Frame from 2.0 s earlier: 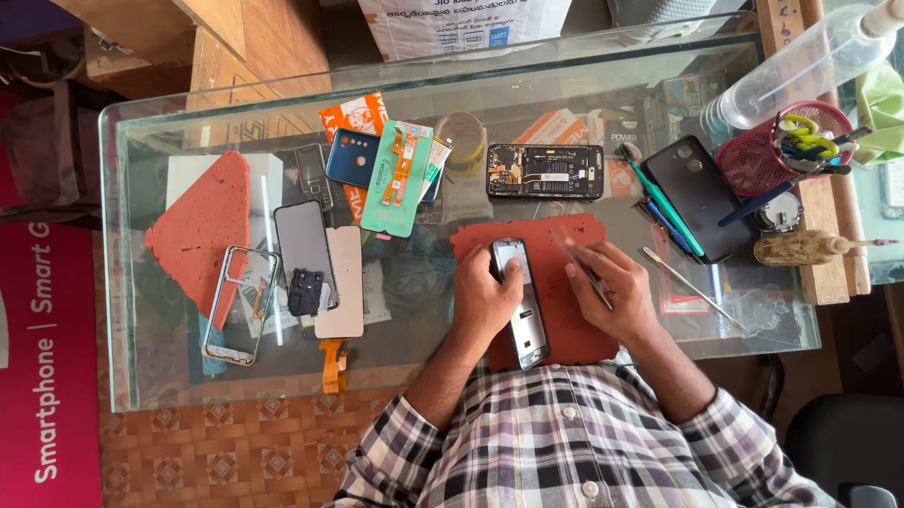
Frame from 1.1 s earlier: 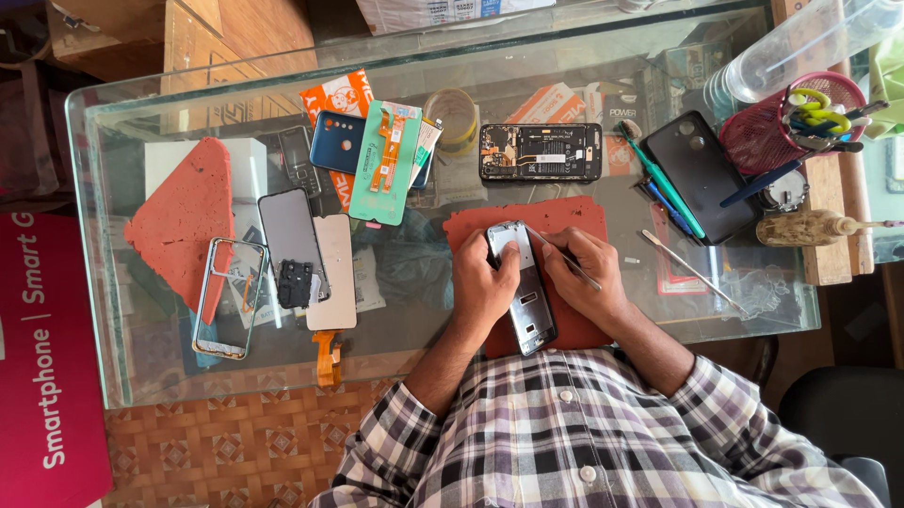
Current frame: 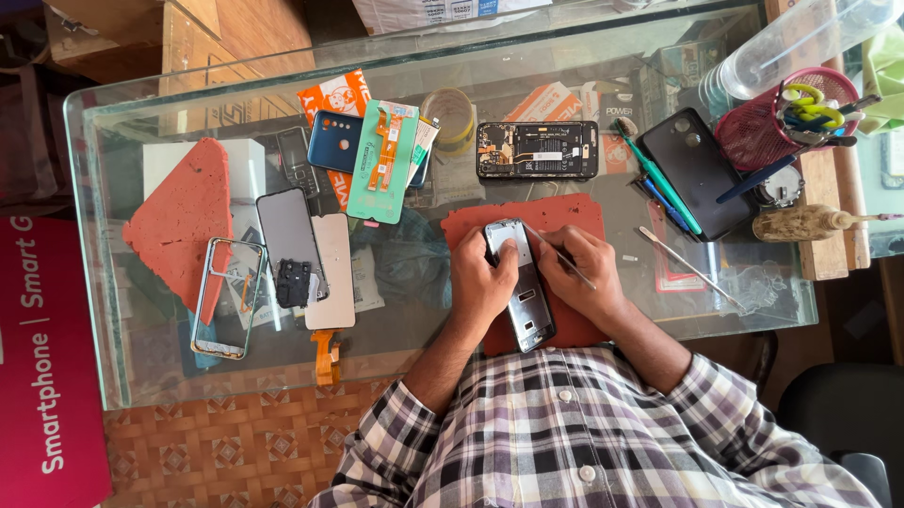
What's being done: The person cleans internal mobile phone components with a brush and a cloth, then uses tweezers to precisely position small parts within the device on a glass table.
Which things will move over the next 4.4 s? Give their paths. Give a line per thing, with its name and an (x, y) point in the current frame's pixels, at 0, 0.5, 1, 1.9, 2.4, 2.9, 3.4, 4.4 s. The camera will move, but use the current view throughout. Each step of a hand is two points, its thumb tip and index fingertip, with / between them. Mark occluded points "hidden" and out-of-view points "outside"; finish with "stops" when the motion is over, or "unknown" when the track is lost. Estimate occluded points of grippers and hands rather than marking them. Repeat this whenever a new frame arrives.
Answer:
silver phone mid-frame: (520, 285) (521, 284) (519, 284) (514, 271) (513, 262) (516, 255) stops
metal tweezers: (561, 255) (560, 256) (557, 254) (624, 316) (558, 228) (564, 221) stops
left hand: (510, 241)/(508, 239) (511, 241)/(508, 239) (510, 241)/(508, 240) (504, 231)/(500, 221) (509, 217)/(501, 199) (508, 210)/(505, 195) stops
right hand: (545, 245)/(546, 240) (544, 245)/(547, 239) (542, 248)/(545, 241) (601, 300)/(589, 283) (535, 220)/(529, 203) (536, 214)/(530, 203) (537, 212)/(531, 200) (531, 209)/(527, 195)

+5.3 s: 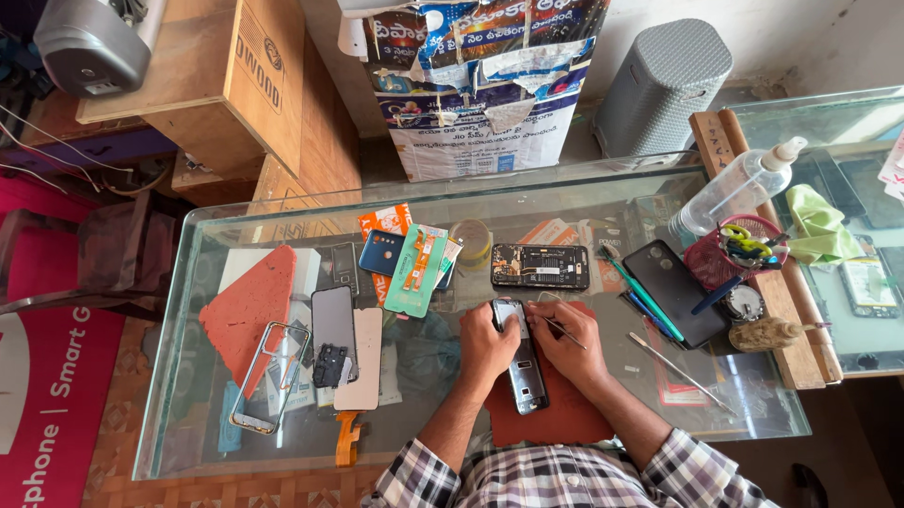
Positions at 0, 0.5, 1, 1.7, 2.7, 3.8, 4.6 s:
metal tweezers: (558, 327) (563, 331) (593, 408) (562, 328) (586, 391) (584, 352) (584, 359)
left hand: (514, 315)/(507, 304) (515, 315)/(507, 308) (511, 313)/(506, 302) (513, 315)/(510, 304) (511, 314)/(508, 303) (504, 342)/(484, 325) (506, 344)/(488, 328)
right hand: (537, 319)/(534, 308) (541, 327)/(541, 321) (568, 411)/(568, 401) (537, 317)/(532, 305) (561, 390)/(556, 381) (561, 338)/(556, 324) (560, 348)/(558, 334)

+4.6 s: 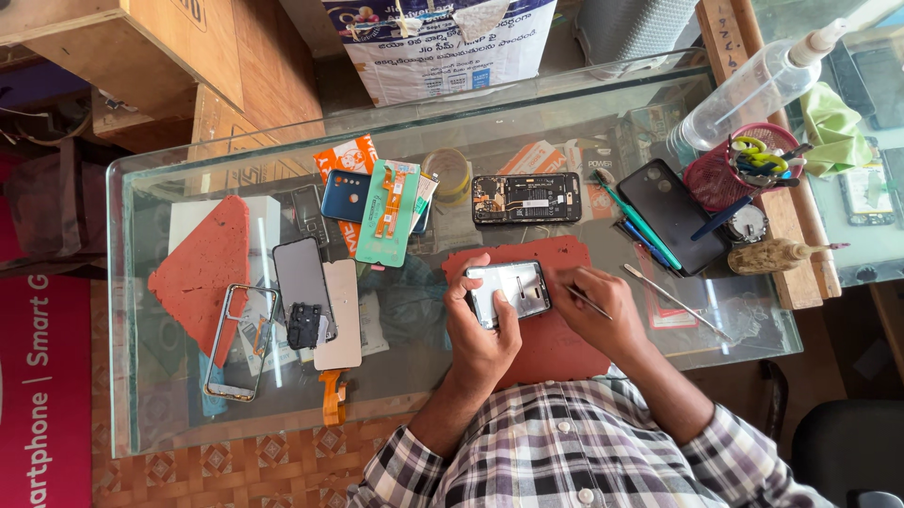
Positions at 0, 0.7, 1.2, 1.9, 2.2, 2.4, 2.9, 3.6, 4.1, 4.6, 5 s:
silver phone mid-frame: (507, 292) (522, 299) (532, 280) (513, 295) (504, 298) (505, 297) (519, 304) stops
metal tweezers: (583, 299) (598, 309) (588, 298) (572, 298) (565, 294) (569, 294) (569, 280) (563, 274) (556, 282) (556, 294) (589, 374)
left hand: (499, 293)/(479, 279) (520, 305)/(504, 298) (521, 319)/(497, 286) (511, 293)/(485, 242) (501, 292)/(483, 240) (505, 289)/(475, 237) (510, 295)/(489, 238) stops
right hand: (558, 290)/(554, 275) (570, 315)/(564, 311) (561, 295)/(557, 294) (549, 300)/(541, 294) (549, 294)/(544, 290) (545, 290)/(545, 289) (536, 262)/(538, 265) (531, 256)/(536, 255) (529, 267)/(532, 263) (532, 282)/(538, 276) (560, 360)/(569, 358)

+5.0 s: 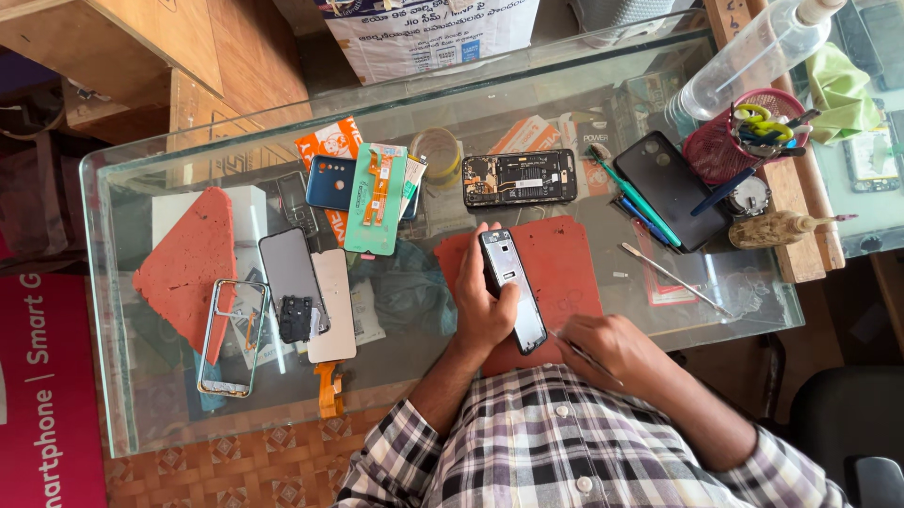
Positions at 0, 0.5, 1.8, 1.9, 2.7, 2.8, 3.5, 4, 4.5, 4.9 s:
metal tweezers: (589, 360) (558, 292) (545, 272) (547, 270) (581, 334) (563, 304) (550, 277) (599, 360) (600, 335) (593, 235)
right hand: (559, 347)/(568, 345) (530, 274)/(531, 267) (519, 256)/(522, 247) (520, 254)/(525, 249) (550, 319)/(562, 320) (534, 287)/(541, 286) (526, 268)/(532, 264) (564, 354)/(581, 355) (562, 321)/(575, 323) (634, 258)/(608, 215)

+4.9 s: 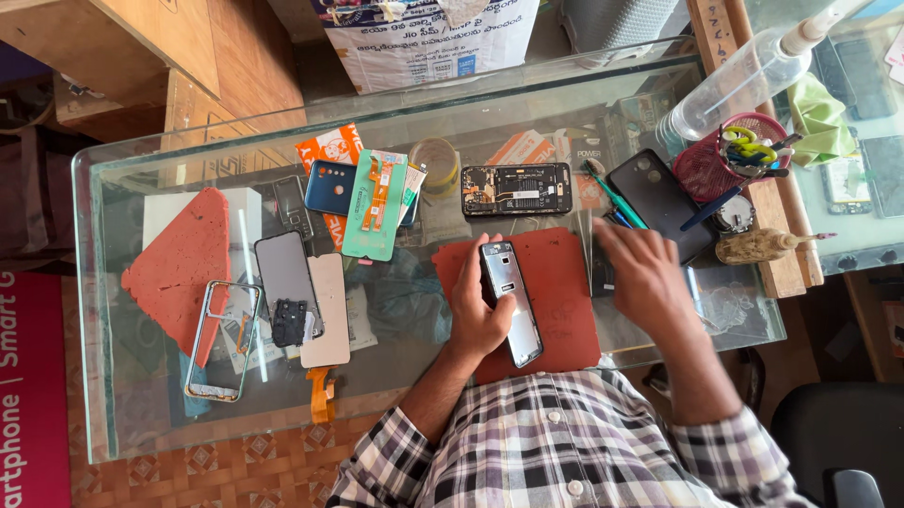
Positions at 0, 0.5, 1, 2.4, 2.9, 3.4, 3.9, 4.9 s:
green toothbrush: (621, 205) (626, 209) (560, 261) (560, 288) (581, 281) (553, 299) (550, 293) (576, 349)
right hand: (625, 267)/(600, 225) (649, 243)/(653, 225) (597, 300)/(590, 267) (595, 334)/(570, 283) (611, 331)/(598, 281) (584, 352)/(563, 300) (590, 345)/(560, 293) (627, 395)/(590, 349)

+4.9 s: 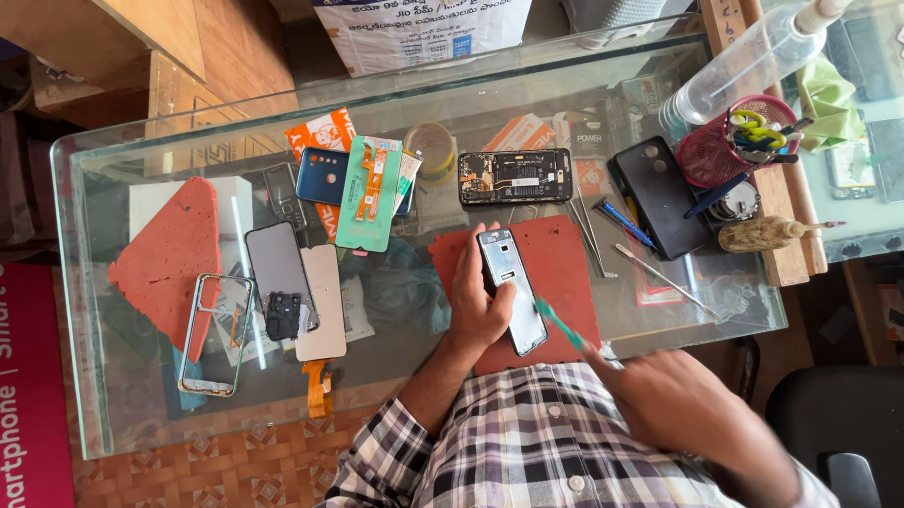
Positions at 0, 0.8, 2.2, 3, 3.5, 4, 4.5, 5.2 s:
silver phone mid-frame: (513, 291) (513, 289) (510, 309) (483, 267) (485, 266) (490, 296) (510, 302) (527, 282)
green toothbrush: (576, 340) (571, 286) (531, 282) (571, 302) (547, 356) (588, 306) (578, 291) (574, 284)
left hand: (502, 281)/(480, 225) (503, 278)/(484, 225) (502, 267)/(491, 247) (458, 236)/(442, 217) (461, 234)/(443, 215) (471, 297)/(448, 272) (500, 308)/(492, 297) (515, 304)/(512, 294)
right hand: (627, 386)/(590, 340) (574, 304)/(574, 282) (549, 302)/(519, 257) (575, 322)/(560, 271) (557, 377)/(526, 335) (581, 315)/(571, 266) (578, 309)/(566, 263) (551, 290)/(550, 288)

